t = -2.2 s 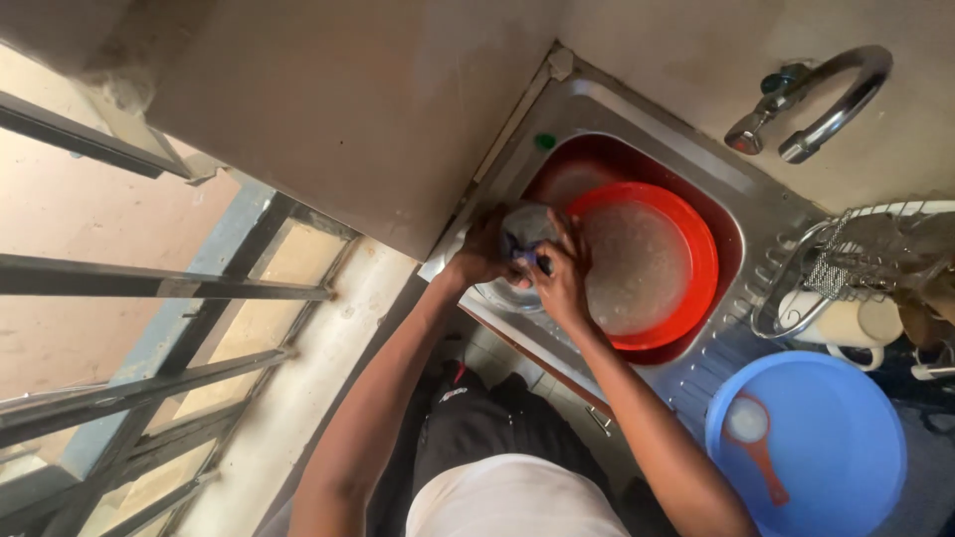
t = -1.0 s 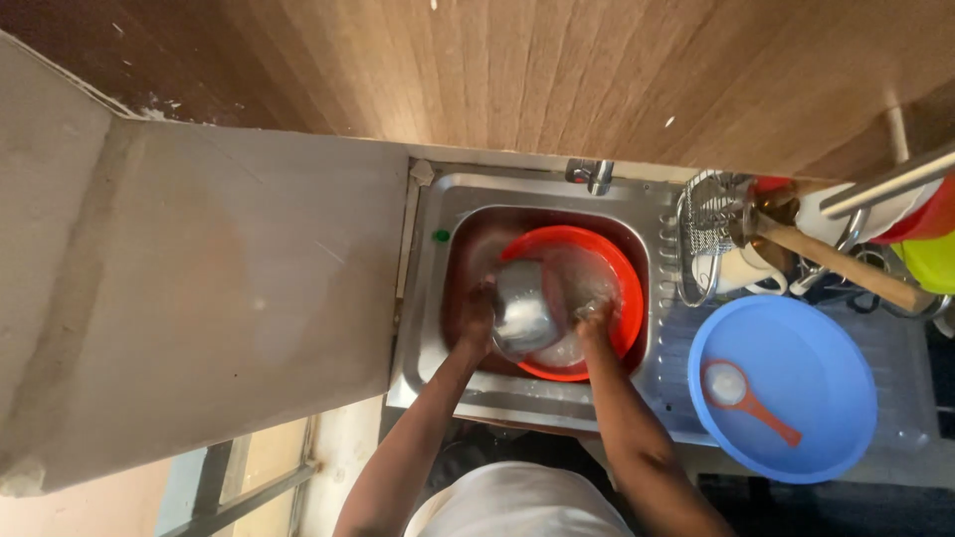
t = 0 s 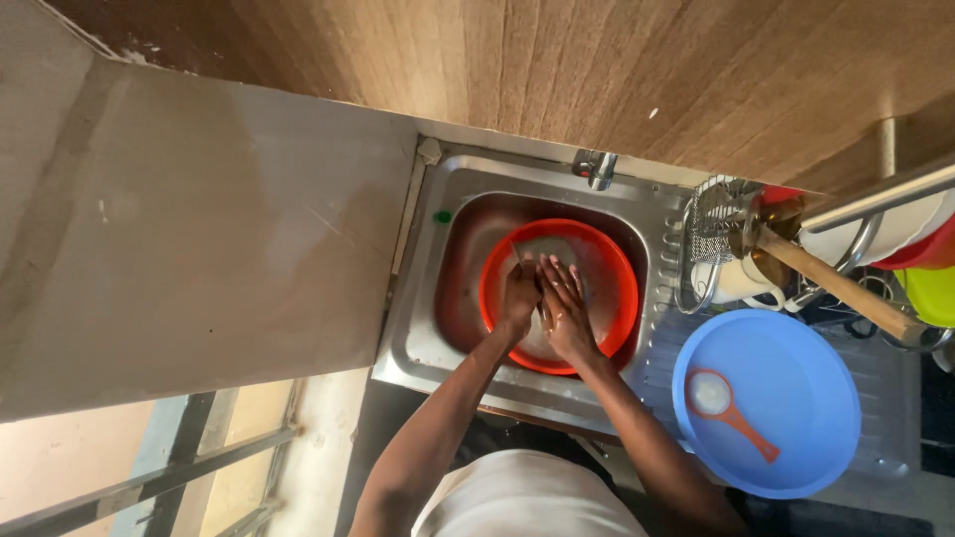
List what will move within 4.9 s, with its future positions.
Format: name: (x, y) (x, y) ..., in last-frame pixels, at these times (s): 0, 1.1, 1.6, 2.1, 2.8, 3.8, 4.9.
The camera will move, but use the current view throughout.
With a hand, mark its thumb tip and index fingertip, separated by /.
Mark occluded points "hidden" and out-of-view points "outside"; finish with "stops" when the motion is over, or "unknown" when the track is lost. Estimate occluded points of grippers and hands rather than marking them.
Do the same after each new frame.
steel pot: (543, 298) (538, 251) (524, 271) (520, 247) (525, 249) (522, 308) (543, 281)
dark blue scouring cloth: hidden hidden hidden (571, 269) (587, 273) (573, 302) (593, 262)
left hand: (529, 254)/(543, 265) (481, 226)/(496, 244) (496, 248)/(515, 245) (461, 267)/(490, 250) (463, 269)/(498, 256) (500, 258)/(509, 277) (501, 267)/(521, 275)
right hand: (543, 290)/(535, 264) (566, 264)/(570, 243) (521, 248)/(532, 225) (564, 277)/(583, 249) (579, 272)/(591, 262) (555, 298)/(559, 295) (582, 273)/(592, 247)

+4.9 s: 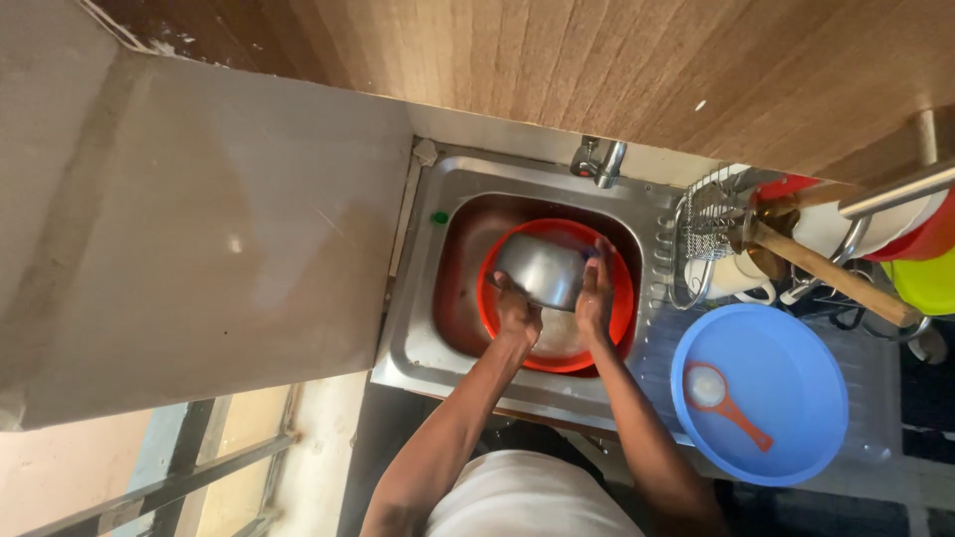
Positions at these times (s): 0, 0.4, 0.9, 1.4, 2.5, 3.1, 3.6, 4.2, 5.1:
steel pot: (543, 273) (540, 294) (545, 281) (546, 298) (546, 291) (557, 288) (551, 271) (545, 285) (555, 230)
dark blue scouring cloth: (592, 254) (572, 265) (564, 289) (589, 286) (548, 275) (550, 317) (547, 277) (539, 248) hidden
left hand: (501, 261)/(520, 269) (498, 261)/(517, 273) (523, 255)/(531, 267) (529, 275)/(516, 270) (536, 256)/(536, 248) (533, 250)/(531, 238) (531, 218)/(533, 223) (522, 245)/(533, 213) (603, 256)/(611, 243)
right hand: (582, 264)/(590, 239) (580, 269)/(574, 246) (547, 291)/(558, 264) (583, 295)/(594, 270) (532, 286)/(540, 271) (544, 306)/(548, 300) (528, 287)/(526, 265) (523, 223)/(521, 215) (585, 283)/(581, 284)

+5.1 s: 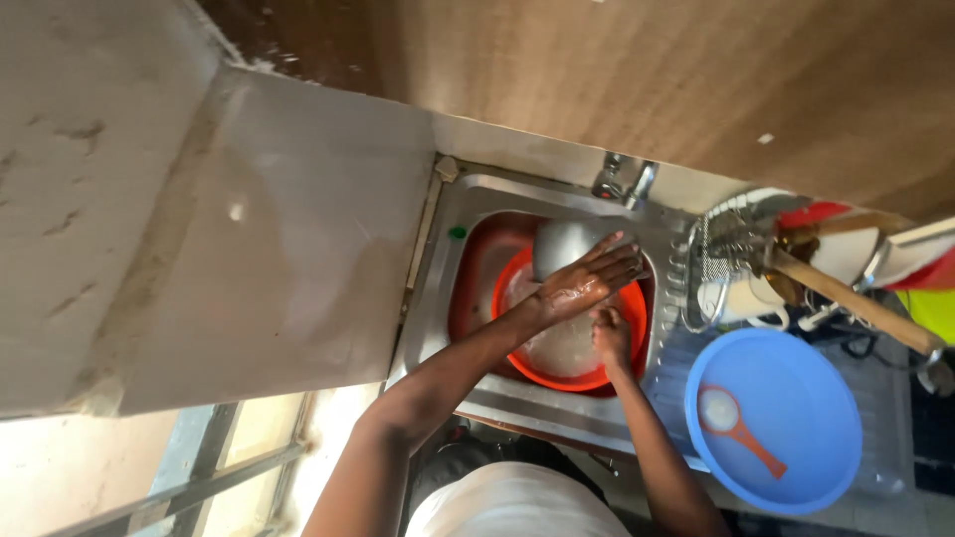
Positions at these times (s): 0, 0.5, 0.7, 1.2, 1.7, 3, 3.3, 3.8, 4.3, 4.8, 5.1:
steel pot: (579, 257) (581, 278) (583, 273) (660, 354) (773, 412) (812, 400) (815, 409) (843, 410) (803, 404) (760, 396) (744, 383)
left hand: (626, 285)/(635, 272) (615, 308)/(626, 291) (586, 268)/(595, 238) (614, 341)/(628, 299) (788, 382)/(782, 346) (727, 360)/(741, 373) (736, 368)/(744, 349) (760, 358)/(755, 351) (811, 391)/(870, 369) (772, 364)/(793, 336) (781, 353)/(804, 329)
right hand: (600, 310)/(596, 310) (566, 321)/(578, 308) (580, 318)/(601, 305) (694, 380)/(735, 364) (808, 418)/(809, 389) (907, 427)/(906, 391) (945, 434)/(940, 407) (948, 447)/(943, 409) (804, 416)/(806, 401) (747, 363)/(745, 344) (696, 379)/(684, 370)

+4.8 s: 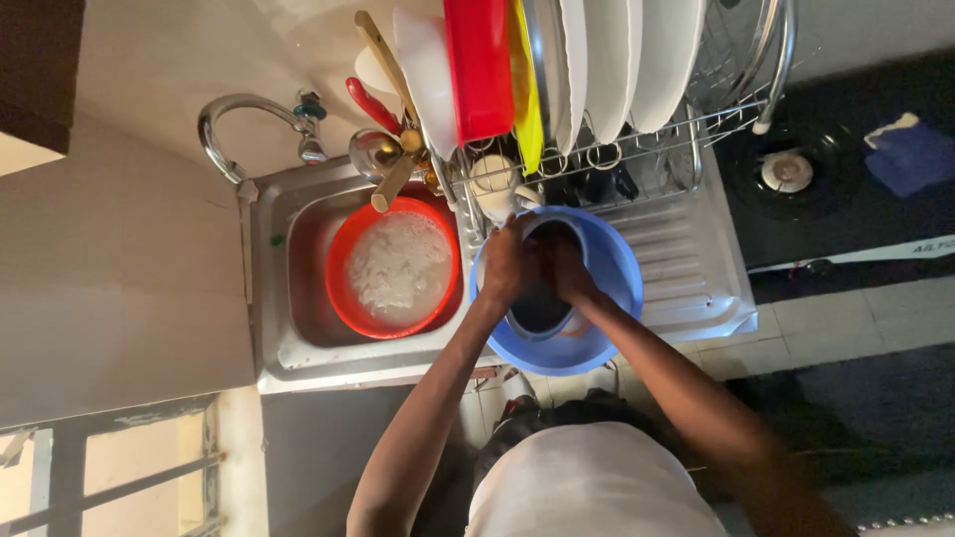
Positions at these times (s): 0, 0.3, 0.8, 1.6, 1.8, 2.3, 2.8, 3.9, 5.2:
steel pot: (543, 277) (549, 269) (541, 269) (551, 270) (566, 285) (580, 252) (566, 272) (548, 282) (533, 285)
left hand: (533, 245)/(539, 212) (540, 231)/(545, 201) (529, 224)/(539, 207) (510, 228)/(520, 215) (517, 240)/(529, 230) (499, 255)/(516, 252) (499, 262)/(518, 257) (516, 271)/(514, 262) (495, 275)/(500, 267)
right hand: (526, 251)/(527, 234) (529, 280)/(523, 275) (553, 320)/(547, 310) (523, 306)/(519, 297) (547, 281)/(542, 282) (619, 205)/(612, 208) (611, 262)/(600, 266) (601, 250)/(598, 250) (587, 265)/(587, 259)

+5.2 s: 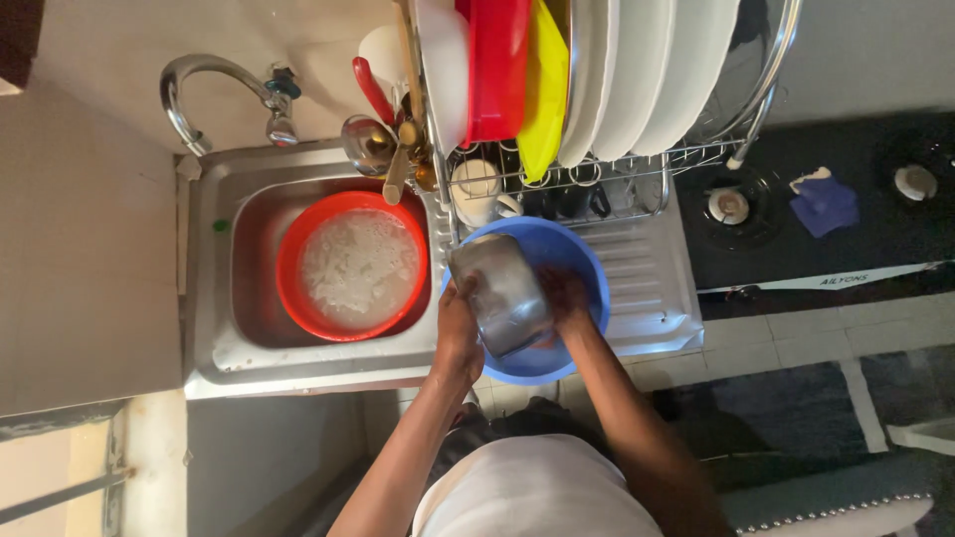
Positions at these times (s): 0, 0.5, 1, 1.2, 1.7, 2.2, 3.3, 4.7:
steel pot: (501, 292) (509, 298) (524, 286) (520, 288) (505, 308) (508, 297) (506, 303) (519, 288)
left hand: (476, 279)/(480, 272) (501, 281)/(494, 268) (523, 269)/(528, 264) (519, 274)/(519, 269) (474, 284)/(488, 296) (493, 258)/(504, 265) (481, 273)/(489, 278) (493, 286)/(488, 283)
right hand: (548, 277)/(548, 271) (559, 229)/(558, 224) (543, 228)/(531, 240) (576, 230)/(561, 225) (571, 266)/(560, 258) (527, 247)/(521, 251) (551, 241)/(548, 236) (529, 308)/(563, 260)

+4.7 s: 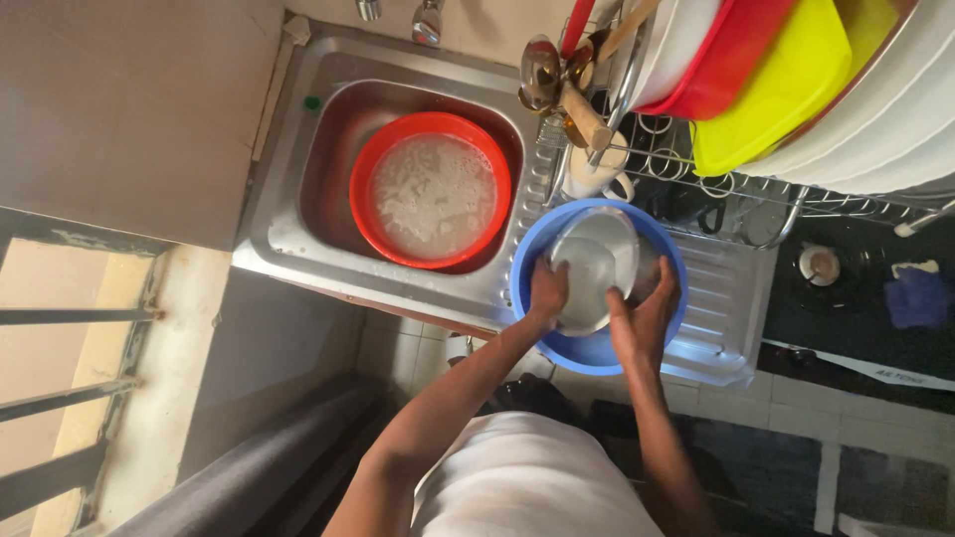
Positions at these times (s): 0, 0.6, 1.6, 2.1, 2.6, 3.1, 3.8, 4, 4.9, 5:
steel pot: (595, 270) (633, 285) (597, 277) (601, 266) (603, 252) (595, 260) (621, 266) (635, 275) (622, 267) (613, 271)
left hand: (564, 257)/(556, 252) (575, 252)/(583, 261) (582, 234)/(609, 204) (593, 215)/(602, 195) (585, 198)/(584, 180) (592, 208)/(594, 192) (585, 252)/(584, 242) (605, 218)/(601, 250) (553, 232)/(573, 243) (551, 245)/(563, 246)
right hand: (608, 294)/(661, 259) (681, 288)/(727, 261) (583, 252)/(583, 247) (576, 263)/(576, 278) (598, 292)/(579, 289) (588, 271)/(587, 262) (604, 325)/(597, 316) (610, 326)/(600, 323) (689, 237)/(673, 251) (675, 254)/(659, 263)

